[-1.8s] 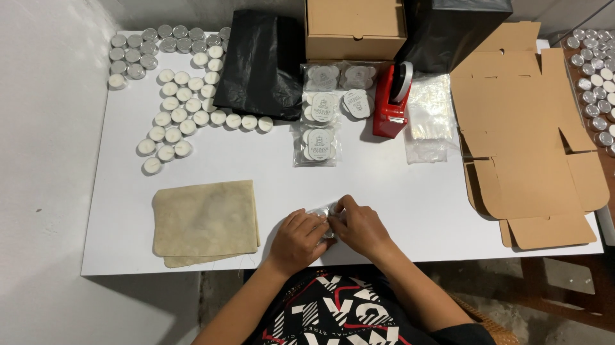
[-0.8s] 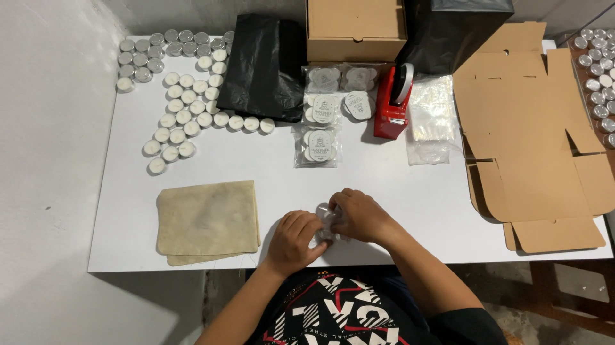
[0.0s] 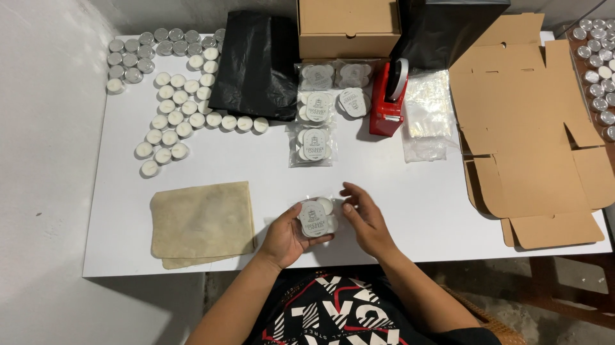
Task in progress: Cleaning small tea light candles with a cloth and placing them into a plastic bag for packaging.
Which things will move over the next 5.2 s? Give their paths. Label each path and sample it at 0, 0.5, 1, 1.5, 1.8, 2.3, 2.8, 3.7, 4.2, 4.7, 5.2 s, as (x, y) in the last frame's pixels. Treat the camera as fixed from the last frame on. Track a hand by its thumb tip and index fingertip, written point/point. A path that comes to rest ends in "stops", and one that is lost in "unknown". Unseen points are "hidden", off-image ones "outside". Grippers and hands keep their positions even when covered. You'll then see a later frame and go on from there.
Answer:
labeled clear packet of tea lights: (316, 218) (319, 220) (325, 177) (317, 141) stops
folded beige cloth: (203, 223) (203, 223) (203, 223) (203, 223) (203, 223) (203, 223) (255, 221) (307, 223) stops
left hand: (300, 204)/(319, 200) (300, 203)/(317, 202) (293, 202)/(313, 200) (303, 214)/(312, 204) (312, 221)/(317, 213) (257, 219)/(240, 196) (301, 219)/(295, 202) (287, 200)/(273, 174) (288, 202)/(276, 186) (284, 199)/(284, 179) (310, 239)/(306, 198)
right hand: (346, 205)/(344, 185) (336, 207)/(326, 210) (335, 175)/(336, 163) (331, 145)/(344, 128) (361, 180)/(362, 168) (360, 182)/(362, 175) (352, 191)/(351, 179) (349, 199)/(348, 185) (411, 148)/(418, 131) (323, 233)/(327, 196) (304, 236)/(307, 197)

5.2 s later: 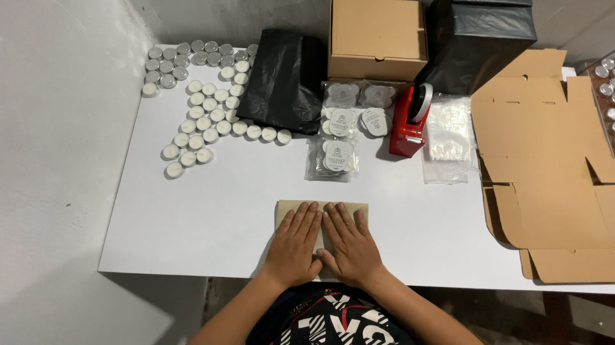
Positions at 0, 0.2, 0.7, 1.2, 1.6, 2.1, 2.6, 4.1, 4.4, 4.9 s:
white tea light candle: (204, 155) (204, 155) (204, 155) (245, 180) (280, 201) (326, 228) (323, 231) (333, 215) (338, 226) (335, 214)
left hand: (322, 255)/(322, 213) (329, 255)/(307, 208) (268, 225)/(261, 205) (214, 173)/(214, 160) (219, 173)/(219, 165) (328, 239)/(332, 218) (327, 262)/(316, 206) (332, 264)/(316, 208) (333, 264)/(317, 208) (319, 242)/(315, 207)
right hand: (317, 251)/(323, 212) (328, 254)/(337, 212) (378, 234)/(394, 202) (357, 230)/(366, 204) (356, 230)/(365, 204) (346, 239)/(349, 215) (324, 240)/(322, 222) (331, 224)/(331, 206) (339, 236)/(337, 218) (335, 225)/(334, 208)

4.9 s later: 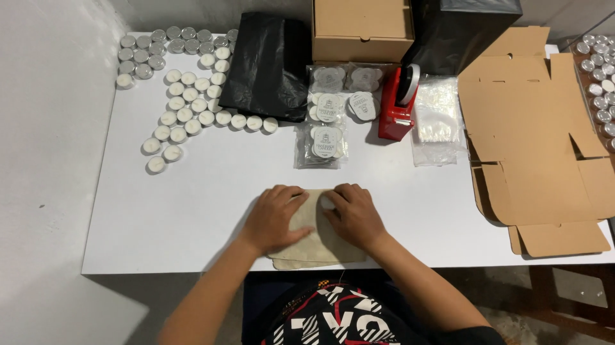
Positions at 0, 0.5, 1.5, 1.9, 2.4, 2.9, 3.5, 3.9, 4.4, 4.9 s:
white tea light candle: (329, 201) (317, 202) (318, 222) (315, 225) (322, 223) (319, 211) (318, 208) (317, 209) (318, 202) (318, 201)
left hand: (314, 230)/(307, 195) (299, 191)/(290, 190) stops
right hand: (328, 212)/(327, 195) (315, 210)/(316, 195) (316, 232)/(312, 215) (312, 234)/(308, 217) (319, 232)/(316, 216) (315, 220)/(314, 203) (310, 214)/(312, 200) (310, 216)/(311, 201) (314, 210)/(313, 194) (313, 213)/(311, 194)

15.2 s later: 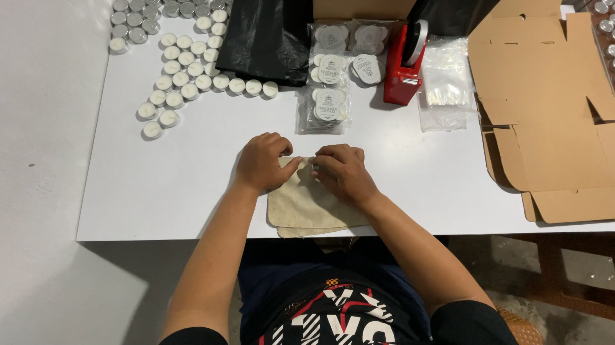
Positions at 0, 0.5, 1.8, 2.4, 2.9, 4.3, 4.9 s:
white tea light candle: (317, 166) (316, 168) (439, 140) stops
white tea light candle: (168, 118) (168, 118) (168, 118) (168, 118) (163, 116) (322, 192) (311, 191)
left hand: (300, 159)/(289, 155) (300, 159)/(289, 155) (300, 158)/(289, 155) (301, 158)/(290, 156) (195, 129)/(179, 117) (324, 216)/(308, 159) (318, 212)/(307, 159)
right hand: (315, 174)/(313, 161) (311, 177)/(312, 159) (431, 143)/(439, 127) (323, 200)/(327, 162) (306, 209)/(314, 170) (321, 206)/(317, 185) (311, 199)/(306, 180)

